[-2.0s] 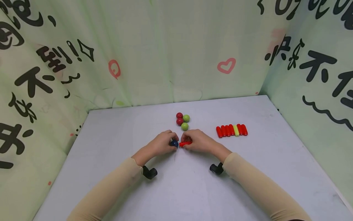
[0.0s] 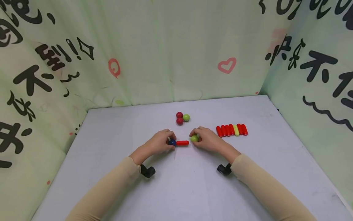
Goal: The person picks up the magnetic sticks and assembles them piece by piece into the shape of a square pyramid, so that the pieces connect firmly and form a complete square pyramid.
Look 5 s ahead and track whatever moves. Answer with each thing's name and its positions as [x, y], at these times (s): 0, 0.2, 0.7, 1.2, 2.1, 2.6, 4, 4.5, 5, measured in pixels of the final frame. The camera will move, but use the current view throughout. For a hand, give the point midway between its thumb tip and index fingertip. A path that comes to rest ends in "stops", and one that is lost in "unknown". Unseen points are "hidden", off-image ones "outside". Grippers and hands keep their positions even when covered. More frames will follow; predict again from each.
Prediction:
blue magnetic ball: [172, 143] [172, 143] [172, 143] [172, 143] [172, 140] [173, 138] [175, 135] stops
green magnetic ball: [195, 139] [195, 141] [194, 143] [192, 144] [172, 158] [167, 157] [176, 154] stops
red magnetic stick: [183, 143] [182, 143] [182, 143] [182, 144] [173, 148] [170, 148] [175, 145] stops
red magnetic stick: [219, 131] [219, 131] [219, 131] [219, 131] [217, 130] [212, 134] [187, 152] stops
left hand: [180, 144] [180, 144] [180, 144] [180, 144] [178, 141] [174, 148] [180, 148] stops
right hand: [196, 140] [197, 141] [196, 144] [194, 144] [222, 131] [216, 134] [188, 152] [188, 149] [189, 129]

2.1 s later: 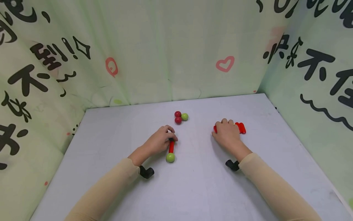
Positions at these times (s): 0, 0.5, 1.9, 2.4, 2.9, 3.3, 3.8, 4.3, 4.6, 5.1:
red magnetic ball: [178, 120] [178, 120] [178, 120] [178, 120] [178, 120] [178, 120] [183, 131] [194, 141] [198, 149] [195, 151]
red magnetic stick: [216, 129] [210, 133] [185, 151] stops
left hand: [176, 140] [173, 147] [178, 147] stops
right hand: [220, 130] [214, 133] [187, 151] [186, 149] [188, 129] [187, 128] [188, 131] [196, 142] [201, 150] [196, 148]

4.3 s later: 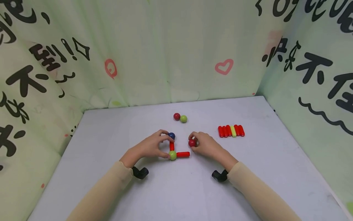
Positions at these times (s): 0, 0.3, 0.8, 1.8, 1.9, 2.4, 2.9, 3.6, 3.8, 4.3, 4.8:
blue magnetic ball: [172, 136] [171, 136] [171, 136] [172, 135] [173, 134] [188, 137] stops
green magnetic ball: [173, 155] [173, 155] [173, 156] hidden hidden [168, 141] stops
red magnetic ball: [192, 143] [197, 151] [194, 153] [194, 153] [193, 154] [176, 160] [174, 160] stops
green magnetic ball: [184, 119] [184, 119] [184, 119] [184, 119] [184, 119] [184, 119] [184, 119] [184, 119] [184, 119] [184, 119] [192, 127]
red magnetic stick: [172, 146] [172, 146] [172, 146] [172, 143] [172, 142] [179, 139] stops
red magnetic stick: [183, 155] [183, 154] [183, 154] [183, 154] [183, 154] [172, 152] stops
red magnetic stick: [221, 131] [221, 131] [221, 131] [217, 135] [214, 138] [203, 150] [190, 156] [182, 159] stops
left hand: [177, 149] [177, 149] [177, 149] [187, 156] [187, 156] [182, 154] [179, 153] stops
right hand: [195, 144] [199, 152] [195, 150] [220, 137] [219, 140] [206, 150] [192, 156] [184, 156] [186, 149] [190, 123] [195, 124]

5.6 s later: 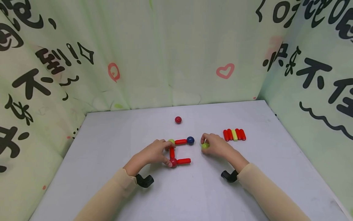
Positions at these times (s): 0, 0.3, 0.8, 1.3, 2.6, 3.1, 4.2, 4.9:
blue magnetic ball: [190, 141] [190, 140] [191, 141] [190, 141] [184, 137] [176, 140] [175, 143] [174, 144]
green magnetic ball: [172, 142] [172, 142] [172, 143] [171, 143] [166, 144] [170, 159] [174, 164] [174, 165]
red magnetic ball: [173, 163] [173, 163] [173, 163] [173, 163] [176, 163] [190, 165] [197, 165] [197, 165]
green magnetic ball: [205, 146] [202, 153] [195, 159] [195, 159] [195, 154] [195, 146] [193, 142] [192, 143]
red magnetic stick: [181, 142] [181, 142] [181, 142] [181, 142] [176, 141] [173, 147] [175, 154] [175, 154]
red magnetic stick: [172, 153] [172, 153] [172, 153] [172, 153] [171, 154] [179, 161] [186, 165] [186, 165]
red magnetic stick: [184, 161] [184, 161] [184, 161] [184, 161] [186, 158] [192, 155] [196, 157] [195, 157]
red magnetic stick: [226, 135] [226, 135] [226, 135] [226, 135] [221, 133] [212, 136] [185, 141] [183, 144]
left hand: [179, 156] [179, 156] [179, 156] [179, 156] [179, 156] [182, 163] [183, 142] [182, 143]
right hand: [206, 147] [203, 155] [196, 158] [198, 154] [225, 136] [217, 137] [191, 142] [190, 143]

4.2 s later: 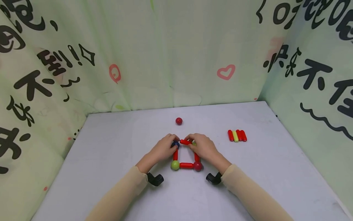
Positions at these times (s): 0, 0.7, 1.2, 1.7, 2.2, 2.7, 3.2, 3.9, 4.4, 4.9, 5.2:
blue magnetic ball: [175, 144] [175, 145] [173, 144] [167, 146] [170, 162] [172, 164] [173, 165] [172, 165] [177, 167] [186, 169] [190, 167]
green magnetic ball: [175, 165] [175, 166] [175, 166] [179, 163] [191, 164] [195, 164] [194, 164] [194, 164] [194, 155] [195, 151] [195, 148]
red magnetic ball: [198, 166] [197, 166] [197, 163] [196, 151] [193, 144] [193, 144] [192, 144] [192, 144] [182, 140] [177, 143] [175, 143]
green magnetic ball: [194, 143] [193, 144] [193, 144] [184, 137] [173, 142] [172, 145] [172, 144] hidden hidden [167, 159] [169, 161]
red magnetic stick: [175, 155] [175, 155] [174, 155] [173, 154] [181, 162] [183, 164] [184, 164] [184, 164] [185, 161] [190, 160] [192, 157]
red magnetic stick: [186, 166] [186, 166] [186, 165] [188, 157] [192, 153] [193, 153] [194, 153] [193, 153] [188, 147] [186, 147] [185, 146]
red magnetic stick: [197, 158] [196, 158] [195, 153] [190, 144] [183, 143] [183, 145] [183, 145] [186, 145] [177, 143] [174, 150] [173, 154]
red magnetic stick: [185, 142] [184, 145] [183, 145] [176, 142] [171, 151] [173, 155] [172, 155] [172, 157] [172, 159] [176, 164] [180, 164]
red magnetic stick: [231, 136] [231, 136] [231, 136] [223, 136] [217, 137] [199, 137] [193, 138] [193, 138] [183, 133] [176, 136] [174, 137]
yellow-green magnetic stick: [236, 136] [236, 136] [236, 136] [236, 136] [236, 136] [236, 136] [236, 136] hidden hidden [209, 139] [201, 138]
left hand: [183, 143] [183, 144] [180, 144] [175, 145] [175, 158] [177, 144] [179, 143] [189, 143] [182, 142] [179, 142] [179, 144]
right hand: [191, 143] [191, 144] [214, 133] [229, 138] [221, 136] [204, 138] [199, 139] [232, 137] [228, 140] [212, 139] [205, 136]

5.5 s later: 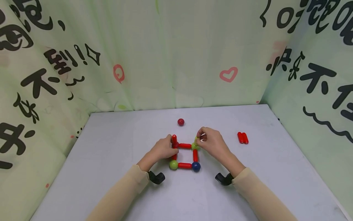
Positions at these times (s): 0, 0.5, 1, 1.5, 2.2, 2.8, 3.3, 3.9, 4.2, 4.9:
blue magnetic ball: [196, 166] [197, 167] [197, 167] [197, 166] [202, 152] [202, 149] [202, 146] [202, 146] [198, 142] [198, 142]
green magnetic ball: [195, 146] [195, 147] [195, 147] [195, 146] [189, 138] [187, 137] [184, 140] [183, 142] [179, 141] [179, 142]
red magnetic ball: [175, 145] [175, 146] [175, 146] [175, 146] [174, 148] [174, 150] [176, 155] [178, 159] stops
green magnetic ball: [174, 165] [175, 166] [175, 166] [176, 167] [185, 164] [189, 164] [197, 164] [199, 165] [200, 161] [200, 162]
red magnetic stick: [196, 156] [196, 156] [196, 156] [196, 156] [195, 145] [194, 143] [193, 143] [193, 144] [188, 142] [189, 142]
red magnetic stick: [174, 157] [175, 157] [175, 156] [175, 156] [179, 155] [181, 156] [186, 160] [189, 163] stops
red magnetic stick: [185, 166] [186, 166] [186, 167] [186, 166] [194, 158] [196, 156] [199, 155] [201, 155] [199, 151] [198, 148]
red magnetic stick: [174, 139] [174, 140] [174, 140] [174, 140] [172, 142] [172, 145] [174, 151] [177, 154] stops
yellow-green magnetic stick: [196, 141] [197, 141] [197, 141] [196, 140] [190, 132] [187, 131] [184, 133] [183, 136] [178, 135] [178, 135]
red magnetic stick: [240, 138] [240, 138] [235, 138] [230, 139] [207, 141] [203, 142] [203, 139] [202, 139] [198, 135] [198, 135]
red magnetic stick: [245, 138] [245, 138] [245, 138] [245, 138] [245, 138] [245, 138] [235, 143] [223, 149] [208, 147] [199, 153]
left hand: [180, 146] [179, 147] [180, 144] [180, 146] [178, 147] [178, 150] [180, 157] [185, 157] stops
right hand: [202, 139] [216, 134] [237, 140] [232, 139] [211, 141] [217, 140] [241, 134] [224, 146] [211, 146] [203, 152]

